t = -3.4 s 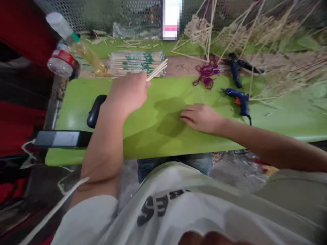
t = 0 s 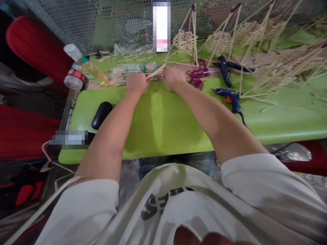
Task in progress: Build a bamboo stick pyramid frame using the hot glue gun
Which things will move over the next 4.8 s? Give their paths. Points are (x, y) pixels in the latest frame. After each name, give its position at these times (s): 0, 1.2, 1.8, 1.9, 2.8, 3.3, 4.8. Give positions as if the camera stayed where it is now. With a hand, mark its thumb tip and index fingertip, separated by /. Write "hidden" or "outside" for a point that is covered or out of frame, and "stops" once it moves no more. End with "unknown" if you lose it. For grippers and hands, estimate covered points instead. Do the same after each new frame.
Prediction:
bunch of bamboo sticks: (154, 73) (152, 86) (151, 89) (151, 89) (151, 109) (153, 116) (147, 106)
left hand: (150, 77)/(146, 80) (143, 94)/(143, 96) (144, 95)/(144, 99) (144, 96)/(144, 99) (141, 123)/(139, 118) (139, 123)/(141, 122) (135, 114)/(135, 116)

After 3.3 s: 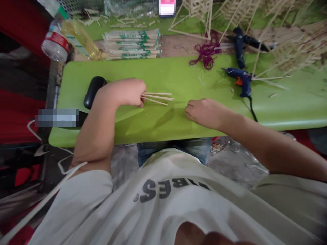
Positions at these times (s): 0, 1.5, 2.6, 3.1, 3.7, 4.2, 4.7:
bunch of bamboo sticks: (154, 98) (147, 85) (146, 84) (144, 81) (138, 79) (137, 77) (136, 76)
left hand: (139, 106)/(140, 105) (133, 95)/(134, 97) (132, 93)/(131, 94) (137, 92)/(135, 92) (130, 89)/(129, 90) (130, 88)/(127, 89) (127, 87)/(125, 89)
right hand: (188, 113)/(190, 117) (170, 114)/(167, 118) unknown

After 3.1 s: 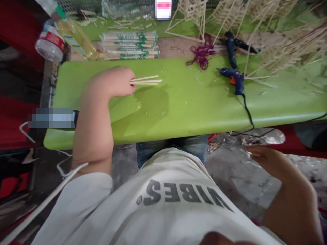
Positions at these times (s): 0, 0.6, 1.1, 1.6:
bunch of bamboo sticks: (144, 81) (138, 79) (136, 77) (136, 76)
left hand: (137, 92)/(134, 92) (130, 89)/(128, 90) (129, 88)/(126, 89) (127, 87)/(124, 89)
right hand: (251, 155)/(245, 155) (164, 117)/(165, 119) (167, 112)/(165, 114) (196, 83)/(192, 83)

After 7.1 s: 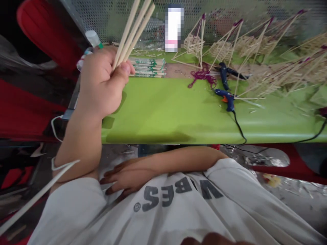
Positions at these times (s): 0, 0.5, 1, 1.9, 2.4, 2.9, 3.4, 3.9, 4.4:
bunch of bamboo sticks: hidden (172, 61) (171, 70) (178, 100) hidden hidden hidden hidden hidden
bamboo stick: hidden hidden hidden hidden (171, 90) (161, 93) (161, 99) stops
bamboo stick: hidden hidden hidden hidden (188, 92) (185, 102) (184, 101) stops
bamboo stick: hidden hidden hidden hidden (187, 95) (184, 103) (182, 102) (179, 94) (170, 116)
bamboo stick: hidden hidden hidden hidden (174, 83) (163, 90) (159, 100) (149, 93) (152, 88)

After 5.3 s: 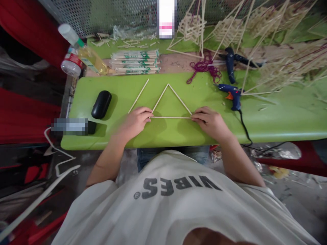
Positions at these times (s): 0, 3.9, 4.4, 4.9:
left hand: (149, 118)/(154, 118) (154, 120)/(152, 116) (162, 92)/(160, 91) (166, 91)/(163, 92)

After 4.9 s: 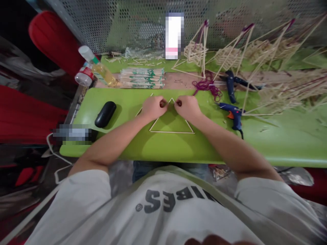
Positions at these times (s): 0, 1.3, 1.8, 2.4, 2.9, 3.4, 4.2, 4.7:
bamboo stick: (160, 115) (161, 116) (162, 115) (163, 117) (167, 113) stops
blue hot glue gun with orange trigger: (234, 113) (234, 113) (234, 113) (234, 113) (233, 112) (245, 121) (272, 132) (304, 144)
small tangle of purple yarn: (216, 93) (216, 93) (216, 93) (216, 93) (216, 93) (219, 116) (227, 121) (219, 74)
left hand: (168, 105)/(166, 106) (167, 106)/(167, 106) (166, 105)/(166, 107) (174, 117)/(177, 113) (183, 133)/(189, 117) (165, 123)/(170, 106) (223, 124)/(227, 120) (215, 75)/(225, 69)
right hand: (178, 104)/(176, 107) (178, 105)/(180, 107) (188, 96)/(190, 101) (238, 128)/(245, 123) (229, 125)/(236, 127) (242, 138)/(243, 132) (253, 152)/(260, 145) (270, 160)/(282, 157)

